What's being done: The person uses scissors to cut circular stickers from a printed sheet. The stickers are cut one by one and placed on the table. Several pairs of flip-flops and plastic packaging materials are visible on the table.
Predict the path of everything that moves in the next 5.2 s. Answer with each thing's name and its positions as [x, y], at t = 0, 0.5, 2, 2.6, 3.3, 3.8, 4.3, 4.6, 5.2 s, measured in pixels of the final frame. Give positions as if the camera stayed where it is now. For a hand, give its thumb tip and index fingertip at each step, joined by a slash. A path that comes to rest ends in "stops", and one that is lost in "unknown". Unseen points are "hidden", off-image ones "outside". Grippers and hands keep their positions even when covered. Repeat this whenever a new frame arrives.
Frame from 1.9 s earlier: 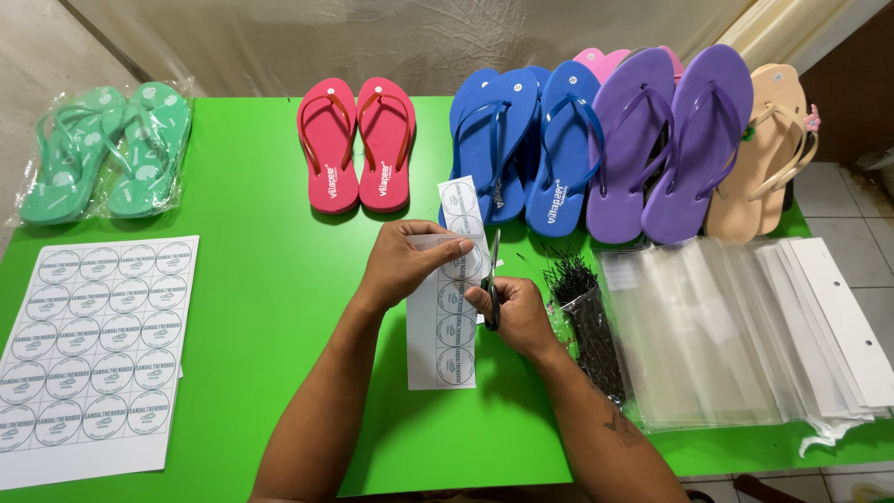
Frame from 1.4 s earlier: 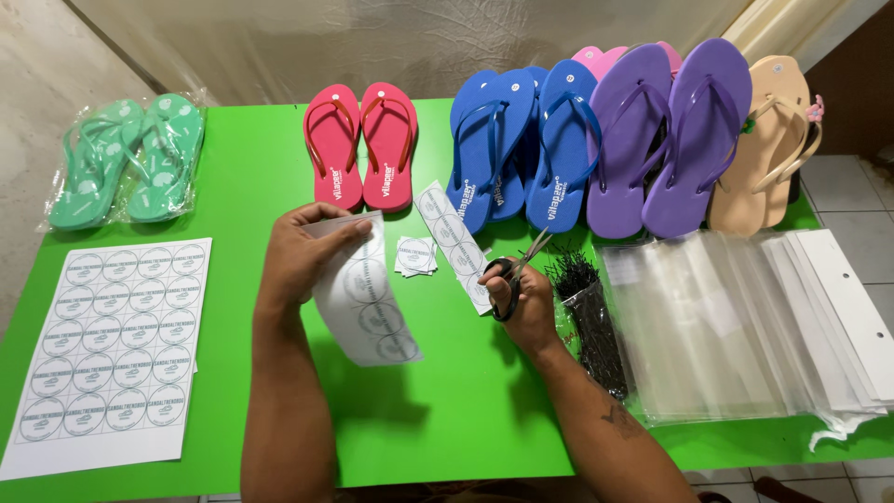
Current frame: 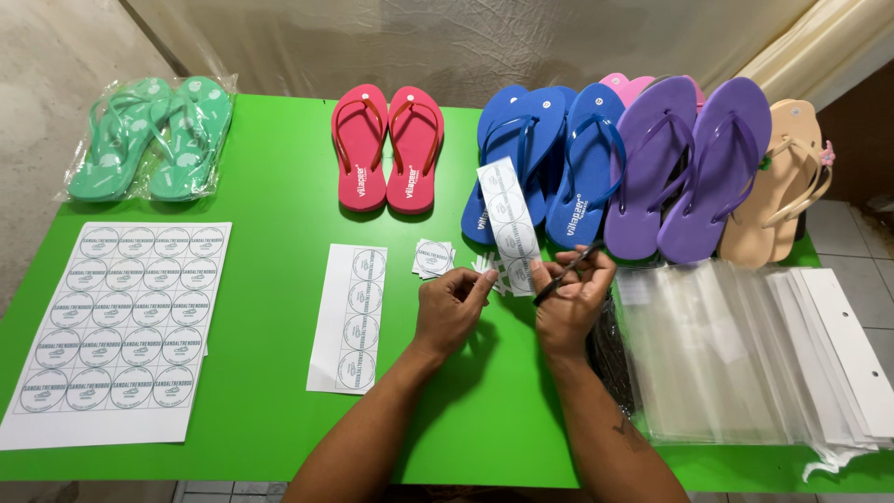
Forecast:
black-handled scissors: [566, 274] [537, 286] [489, 305] stops
narrow four-sticker strip: [510, 226] [458, 247] [401, 252] [425, 260] stops
left hand: [495, 278]/[490, 286] [468, 266]/[469, 263] [442, 249]/[446, 250] [462, 262]/[472, 259] stops
right hand: [533, 266]/[575, 249] [501, 287]/[536, 254] [470, 319]/[484, 334] [474, 317]/[480, 329] [479, 313]/[481, 328] stops

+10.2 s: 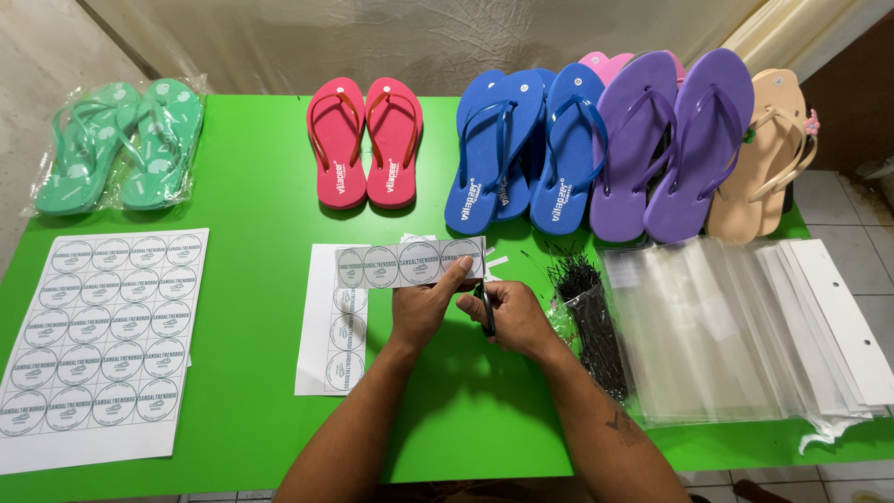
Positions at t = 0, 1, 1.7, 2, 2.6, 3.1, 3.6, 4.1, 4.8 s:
black-handled scissors: [485, 291] [486, 290] [486, 289] [487, 289] [487, 288] [549, 262] [530, 273] [545, 268] [475, 303]
narrow four-sticker strip: [409, 264] [409, 264] [409, 264] [409, 264] [410, 262] [357, 265] [423, 258] [431, 251] [404, 238]
left hand: [463, 263]/[465, 261] [464, 262]/[466, 262] [464, 263]/[466, 260] [463, 262]/[465, 261] [462, 260]/[465, 258] [409, 236]/[411, 234] [467, 263]/[468, 265] [456, 260]/[456, 266] [429, 245]/[428, 236]
right hand: [460, 299]/[475, 319] [461, 298]/[479, 319] [461, 298]/[481, 320] [460, 298]/[481, 320] [462, 293]/[486, 318] [537, 250]/[513, 254] [494, 271]/[519, 248] [510, 260]/[536, 242] [462, 314]/[469, 338]

